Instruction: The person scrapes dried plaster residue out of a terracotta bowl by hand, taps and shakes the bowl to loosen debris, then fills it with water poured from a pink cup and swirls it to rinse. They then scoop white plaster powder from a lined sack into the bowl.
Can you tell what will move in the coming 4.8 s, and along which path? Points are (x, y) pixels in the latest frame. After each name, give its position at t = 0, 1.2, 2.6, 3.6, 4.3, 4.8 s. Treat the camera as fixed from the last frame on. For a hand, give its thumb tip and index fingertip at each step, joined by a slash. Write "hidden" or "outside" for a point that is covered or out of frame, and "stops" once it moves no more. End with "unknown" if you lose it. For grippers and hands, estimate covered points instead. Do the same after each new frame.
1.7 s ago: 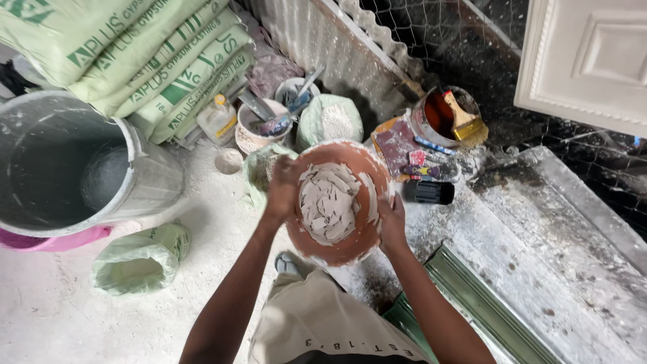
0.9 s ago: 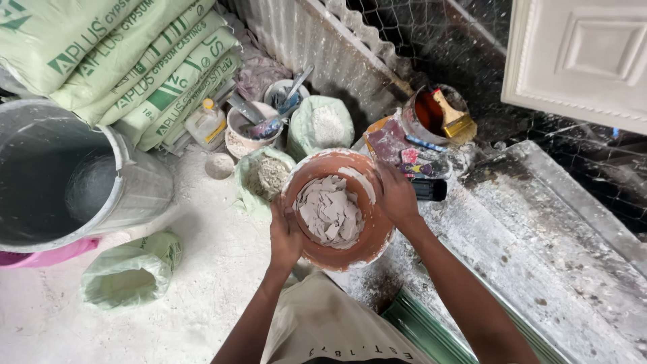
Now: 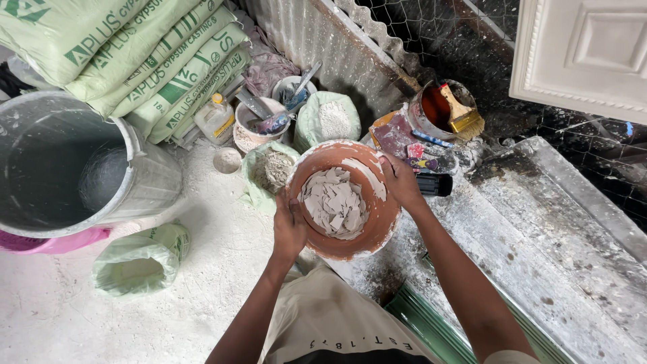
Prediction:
terracotta-colored bowl: (343, 200) (351, 219) (317, 200) (308, 195) (336, 201) (346, 219)
left hand: (294, 199)/(287, 183) (300, 216)/(315, 206) (259, 229)/(281, 211) (255, 234)/(265, 213) (266, 205)/(271, 183) (298, 195)/(307, 189)
right hand: (380, 160)/(378, 153) (388, 206)/(372, 196) (352, 189)/(335, 186) (351, 180)/(331, 177) (377, 191)/(354, 189) (412, 187)/(413, 178)

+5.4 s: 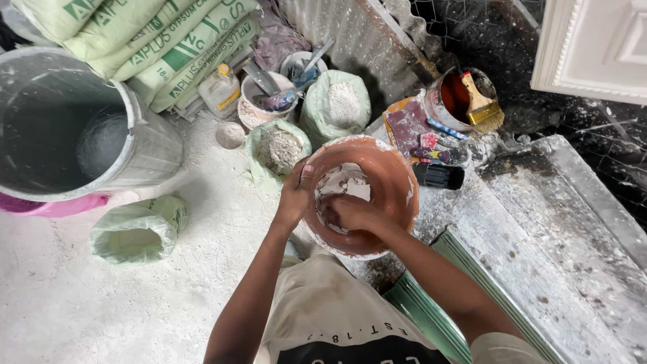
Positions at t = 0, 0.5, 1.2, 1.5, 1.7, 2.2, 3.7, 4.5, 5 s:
terracotta-colored bowl: (360, 197) (357, 197) (369, 200) (376, 205) (377, 213) (376, 223) (225, 202) (242, 131) (285, 126)
left hand: (310, 166)/(314, 159) (310, 165)/(314, 157) (316, 164)/(317, 158) (322, 174)/(319, 168) (334, 199)/(330, 175) (329, 241)/(320, 210) (181, 228)/(193, 193) (194, 121)/(209, 118) (234, 144)/(204, 82)
right hand: (332, 215)/(326, 209) (331, 177)/(337, 170) (328, 189)/(338, 171) (342, 215)/(332, 201) (352, 192)/(352, 181) (345, 244)/(347, 239) (284, 188)/(285, 170) (288, 130)/(278, 134) (323, 131)/(312, 117)

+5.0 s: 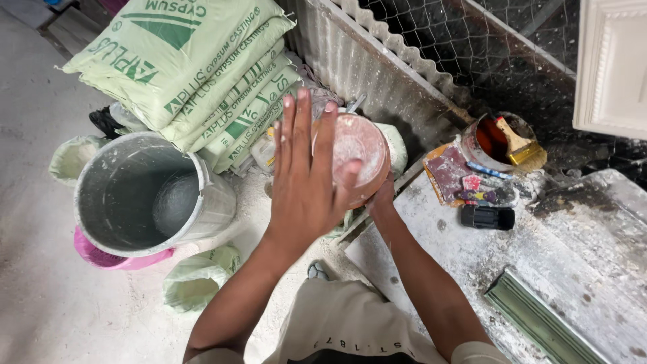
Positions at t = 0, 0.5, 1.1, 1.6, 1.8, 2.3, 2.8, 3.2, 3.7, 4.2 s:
terracotta-colored bowl: (352, 160) (371, 167) (385, 170) (392, 202) (400, 227) (401, 234) (409, 238) (409, 238) (409, 237) (451, 214)
left hand: (349, 165)/(324, 118) (391, 168)/(370, 124) (318, 192)/(319, 162) (380, 216)/(383, 200) (418, 220)/(420, 196) (416, 231)/(419, 207) (435, 210)/(433, 189) (429, 206)/(425, 187) (421, 203)/(426, 195) (426, 235)/(424, 223)
right hand: (388, 160)/(375, 150) (415, 169)/(395, 161) (460, 183)/(472, 132) (444, 203)/(441, 183) (442, 211)/(433, 183) (425, 212)/(410, 189) (435, 216)/(425, 194) (433, 215)/(422, 192) (435, 218)/(424, 193) (494, 177)/(484, 181)

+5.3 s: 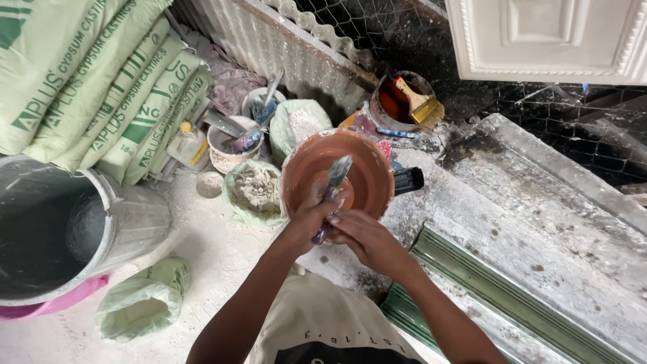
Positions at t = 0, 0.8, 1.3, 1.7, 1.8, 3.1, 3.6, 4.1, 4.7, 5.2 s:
terracotta-colored bowl: (338, 180) (300, 209) (304, 211) (320, 201) (310, 190) (393, 144) (481, 203) (471, 212) (507, 205) (347, 195)
wide paintbrush with wooden handle: (420, 103) (420, 103) (420, 103) (420, 103) (420, 103) (420, 103) (420, 103) (403, 70) (406, 78) (271, 109)
dark-handled putty knife: (332, 197) (318, 199) (311, 199) (307, 175) (315, 193) (309, 178) (380, 164) stops
left hand: (336, 195)/(334, 179) (325, 205)/(321, 193) (317, 211)/(317, 195) (296, 199)/(301, 186) (298, 216)/(295, 206) (311, 192)/(309, 177) (412, 103)/(400, 98) (417, 83)/(414, 74) (411, 71)/(410, 64) (251, 108)/(266, 96)
right hand: (341, 241)/(335, 223) (315, 178)/(292, 160) (308, 183)/(286, 165) (345, 182)/(341, 166) (348, 178)/(353, 166) (423, 196)/(433, 174) (492, 250)/(500, 238) (494, 245)/(494, 237) (528, 250)/(533, 232) (388, 228)/(389, 211)

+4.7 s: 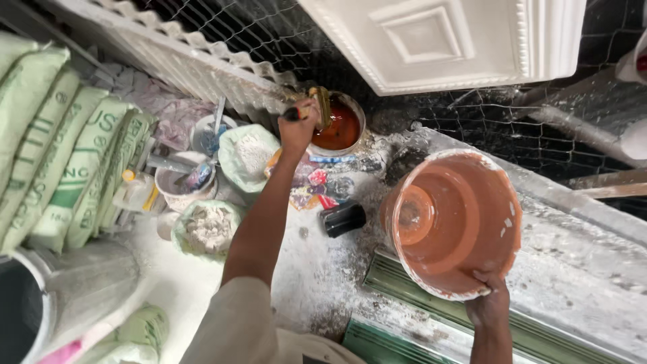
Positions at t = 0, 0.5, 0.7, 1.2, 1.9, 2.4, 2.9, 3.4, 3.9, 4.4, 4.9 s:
terracotta-colored bowl: (453, 223) (271, 249) (225, 255) (206, 302) (230, 300) (231, 307) (224, 306) (227, 299) (227, 301) (236, 294) (242, 309)
wide paintbrush with wooden handle: (311, 109) (134, 191) (104, 272) (212, 293) (211, 313) (225, 307) (242, 332) (239, 343) (241, 319) (224, 326) (251, 318)
left hand: (316, 101)/(314, 93) (107, 195)/(132, 172) (95, 266)/(114, 244) (224, 273)/(222, 258) (226, 303)/(230, 299) (249, 292)/(241, 285) (237, 315)/(232, 310) (256, 337)/(251, 322) (249, 298)/(245, 292) (245, 322)/(242, 311) (254, 314)/(249, 303)
right hand: (477, 274)/(483, 250) (317, 283)/(321, 257) (273, 279)/(280, 246) (266, 321)/(249, 285) (289, 314)/(278, 283) (289, 316)/(274, 274) (282, 322)/(277, 280) (281, 325)/(281, 272) (281, 322)/(283, 275) (285, 318)/(287, 275) (290, 323)/(281, 269)

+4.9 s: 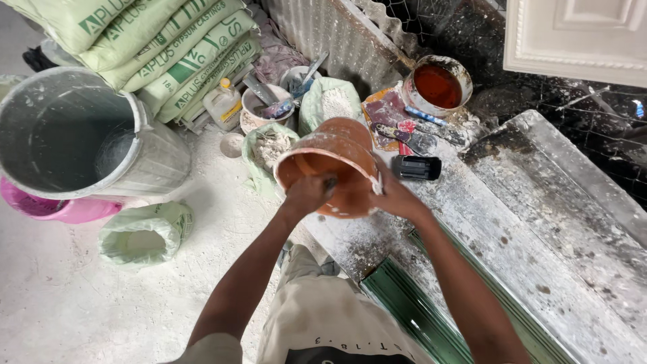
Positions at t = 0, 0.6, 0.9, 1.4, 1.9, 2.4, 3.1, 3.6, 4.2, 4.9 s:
terracotta-colored bowl: (330, 168) (322, 169) (318, 169) (327, 176) (327, 175) (324, 170) (320, 168) (342, 193) (346, 198) (338, 185)
wide paintbrush with wooden handle: (329, 184) (312, 189) (287, 181) (317, 184) (327, 202) (328, 207) (306, 182) (300, 171) (348, 191) (361, 201)
left hand: (332, 183)/(330, 174) (321, 179)/(321, 167) (302, 191)/(301, 184) (326, 171)/(324, 163) (331, 190)/(329, 183) (338, 209)/(339, 195) (318, 192)/(319, 175) (308, 181)/(304, 178) (347, 191)/(360, 191) (354, 194)/(353, 187)
right hand: (365, 195)/(374, 149) (354, 204)/(373, 171) (352, 206)/(373, 176) (368, 207)/(373, 164) (362, 216)/(378, 179) (357, 211)/(373, 166) (350, 210)/(372, 180) (367, 165)/(380, 136) (357, 166)/(340, 145) (338, 143)/(332, 131)

